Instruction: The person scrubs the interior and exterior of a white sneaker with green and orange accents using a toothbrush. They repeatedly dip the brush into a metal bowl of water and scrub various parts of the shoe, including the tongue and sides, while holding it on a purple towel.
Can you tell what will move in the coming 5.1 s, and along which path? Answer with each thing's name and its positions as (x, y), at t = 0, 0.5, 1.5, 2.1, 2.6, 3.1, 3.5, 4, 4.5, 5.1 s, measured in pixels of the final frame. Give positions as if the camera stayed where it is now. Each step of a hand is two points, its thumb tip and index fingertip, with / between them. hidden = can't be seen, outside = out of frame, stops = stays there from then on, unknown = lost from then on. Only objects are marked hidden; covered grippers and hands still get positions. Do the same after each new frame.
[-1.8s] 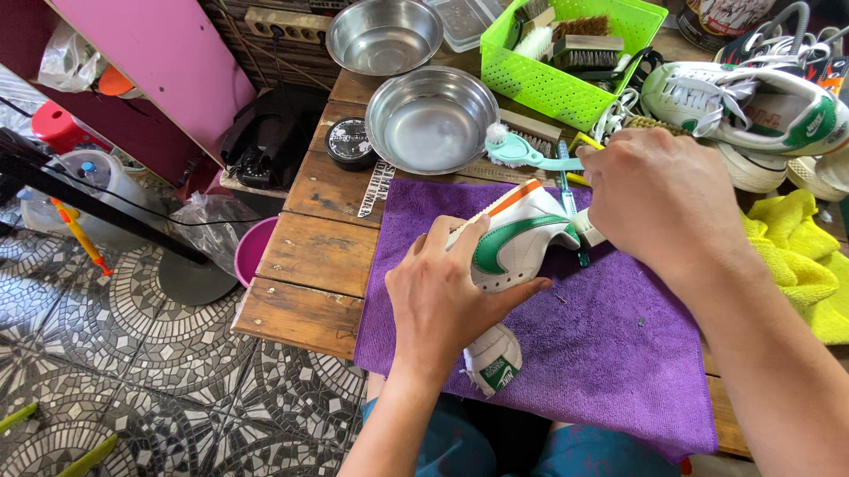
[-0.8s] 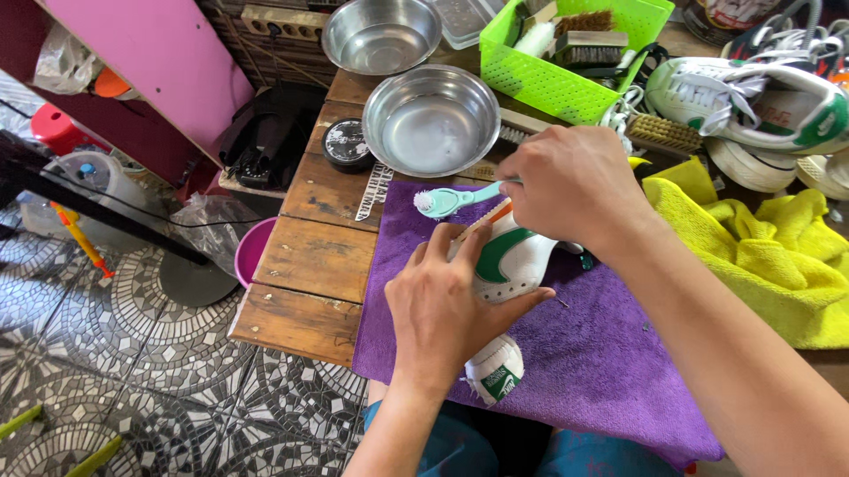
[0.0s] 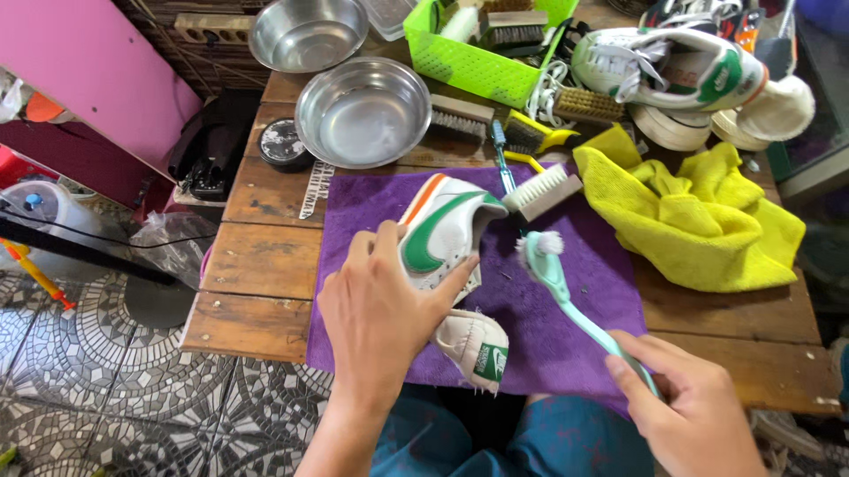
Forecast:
white sneaker with green swoosh, unlaced: (440, 245) (451, 249) (432, 280) (424, 281) stops
mint green long-handled brush: (584, 322) (520, 289) (498, 262) (513, 299) (515, 316) (507, 293) (505, 298) (498, 274) (500, 293) (511, 309)
left hand: (474, 258)/(401, 239) (498, 279)/(402, 243) (487, 188)/(484, 202) (484, 186)/(479, 205) (472, 186)/(453, 204) (480, 186)/(471, 207) stops
right hand: (610, 364)/(598, 342) (537, 320)/(529, 305) (522, 303)/(516, 278) (541, 330)/(523, 328) (555, 364)/(539, 346) (539, 331)/(522, 315) (536, 334)/(525, 328) (521, 310)/(513, 302) (529, 318)/(511, 318) (548, 345)/(534, 344)

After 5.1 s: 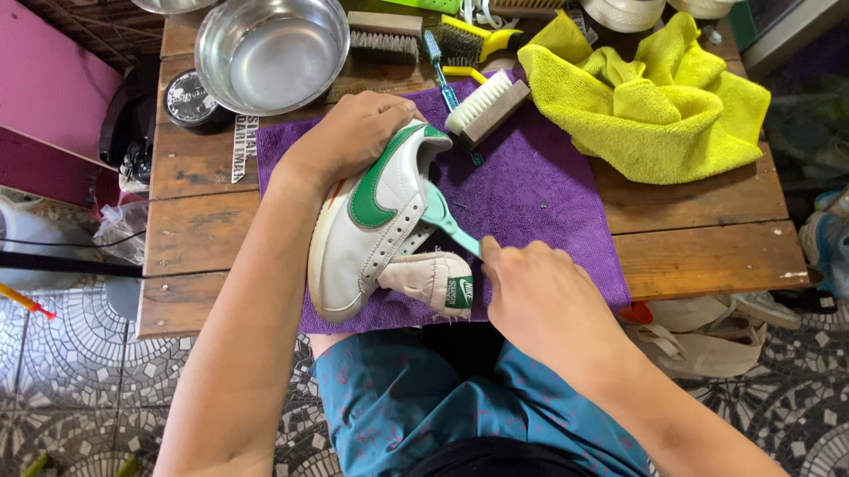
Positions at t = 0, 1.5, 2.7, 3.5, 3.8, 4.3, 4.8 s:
mint green long-handled brush: (467, 241) (465, 227) (459, 219) (453, 213) (448, 209) (459, 237) (484, 248)
right hand: (507, 271)/(496, 272) (510, 257)/(489, 244) (498, 251)/(480, 234) (497, 252)/(475, 223) (487, 237)/(470, 224) (503, 259)/(485, 254) (538, 280)/(506, 247)

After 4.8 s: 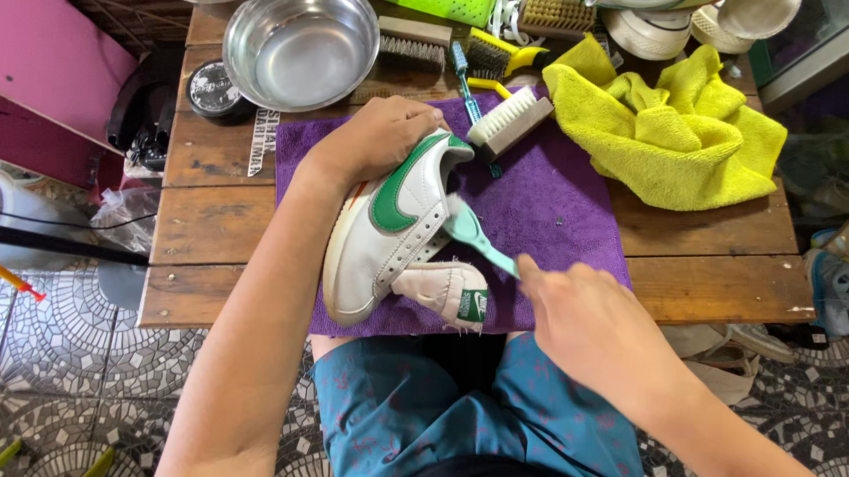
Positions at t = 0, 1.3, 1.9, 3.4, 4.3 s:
mint green long-handled brush: (499, 260) (475, 236) (489, 255) (469, 219) (478, 241)
left hand: (435, 118)/(428, 148) (448, 116)/(446, 145) (442, 111)/(419, 145) (441, 111)/(425, 147) (444, 116)/(437, 147)
right hand: (552, 295)/(520, 261) (519, 266)/(499, 257) (541, 309)/(513, 258) (487, 265)/(495, 226) (531, 284)/(499, 239)

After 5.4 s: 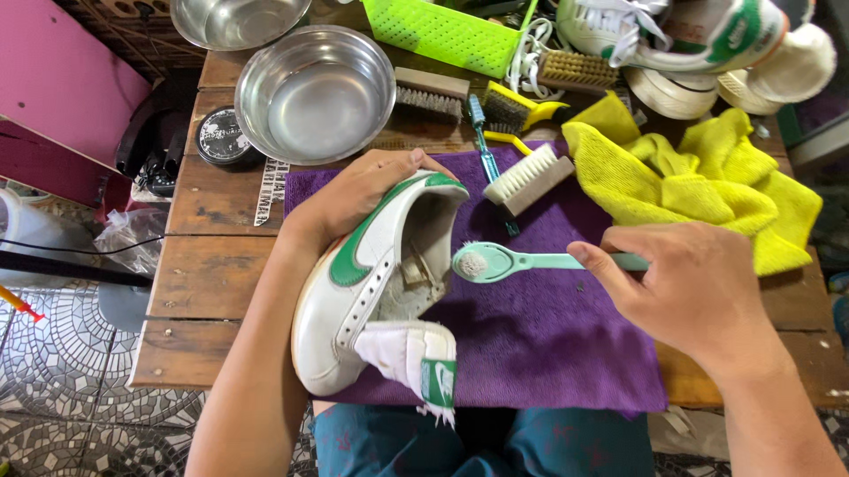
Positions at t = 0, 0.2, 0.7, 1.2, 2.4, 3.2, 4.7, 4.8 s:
white sneaker with green swoosh, unlaced: (371, 281) (376, 284) (398, 289) (400, 292) (400, 285) (400, 289) stops
mint green long-handled brush: (550, 261) (526, 226) (517, 283) (485, 275) (476, 283) (471, 285) (516, 271) (516, 251)
left hand: (426, 152)/(456, 190) (434, 153)/(461, 191) (455, 163)/(466, 194) stops
right hand: (577, 251)/(603, 251) (542, 201)/(582, 226) (537, 311)/(532, 263) (535, 342)/(499, 274) (499, 340)/(493, 289) (486, 341)/(483, 281) (517, 252)/(557, 262) (499, 217)/(552, 235)

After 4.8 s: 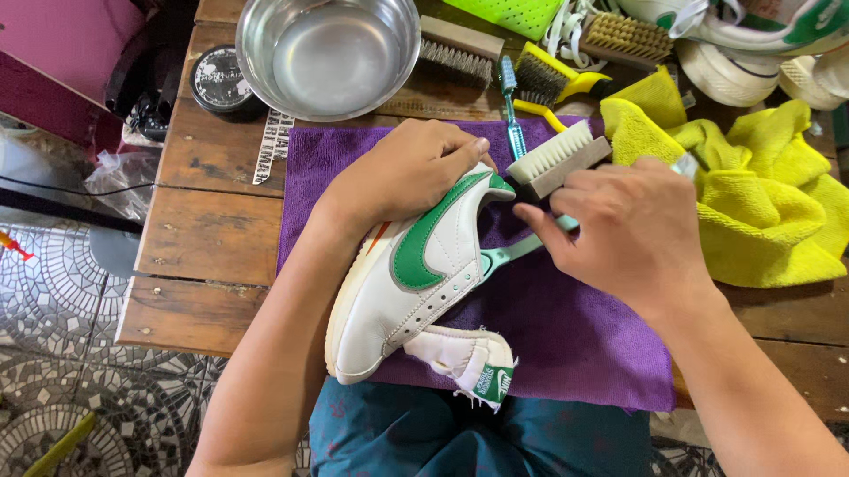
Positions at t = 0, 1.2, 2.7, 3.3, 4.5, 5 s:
mint green long-handled brush: (533, 244) (548, 206) (547, 226) (504, 264) (502, 261) (510, 294)
right hand: (520, 206)/(575, 232) (561, 153)/(573, 205) (537, 229)/(544, 230) (517, 291)/(533, 291) (524, 276)/(533, 284) (541, 321)/(536, 319)

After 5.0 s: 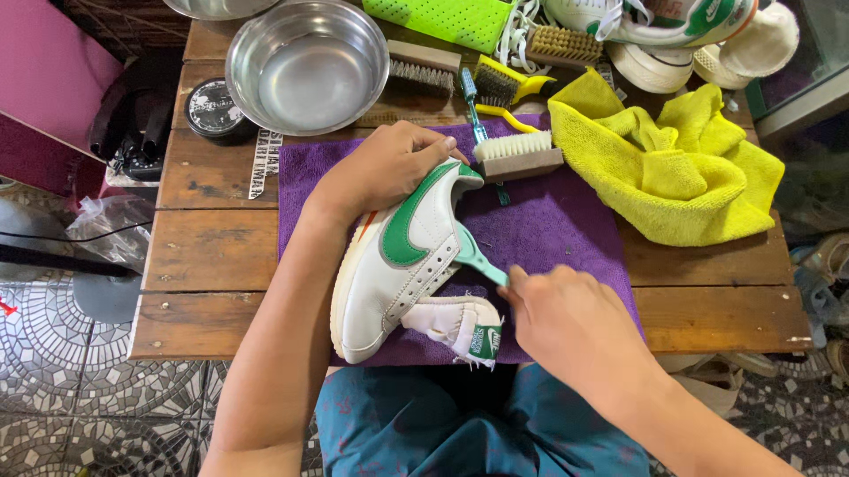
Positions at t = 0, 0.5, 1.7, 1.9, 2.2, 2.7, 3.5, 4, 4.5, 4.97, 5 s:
white sneaker with green swoosh, unlaced: (398, 261) (401, 262) (403, 263) (399, 261) (386, 255) (372, 248) (359, 255) (365, 253) stops
mint green long-handled brush: (491, 272) (506, 286) (489, 270) (490, 277) (531, 263) (546, 259) (581, 263) stops
yellow microfiber cloth: (667, 164) (667, 164) (667, 164) (667, 164) (667, 164) (667, 164) (575, 185) (584, 192) (561, 188) (608, 153) (608, 153)
left hand: (461, 141)/(458, 171) (460, 142)/(454, 176) (459, 144)/(467, 171) (458, 144)/(467, 171) (439, 131)/(462, 161) (427, 126)/(457, 155) (428, 122)/(449, 154) (433, 119)/(464, 146) (428, 117)/(456, 148) (417, 164)/(445, 149) (417, 168)/(444, 148)
right hand: (519, 289)/(516, 293) (537, 294)/(529, 304) (516, 286)/(530, 297) (522, 299)/(529, 308) (550, 283)/(547, 261) (561, 210)/(577, 218) (462, 240)/(444, 234) (450, 238)/(438, 241) (476, 243)/(452, 256) (638, 178)/(672, 125) (635, 192)/(665, 140)

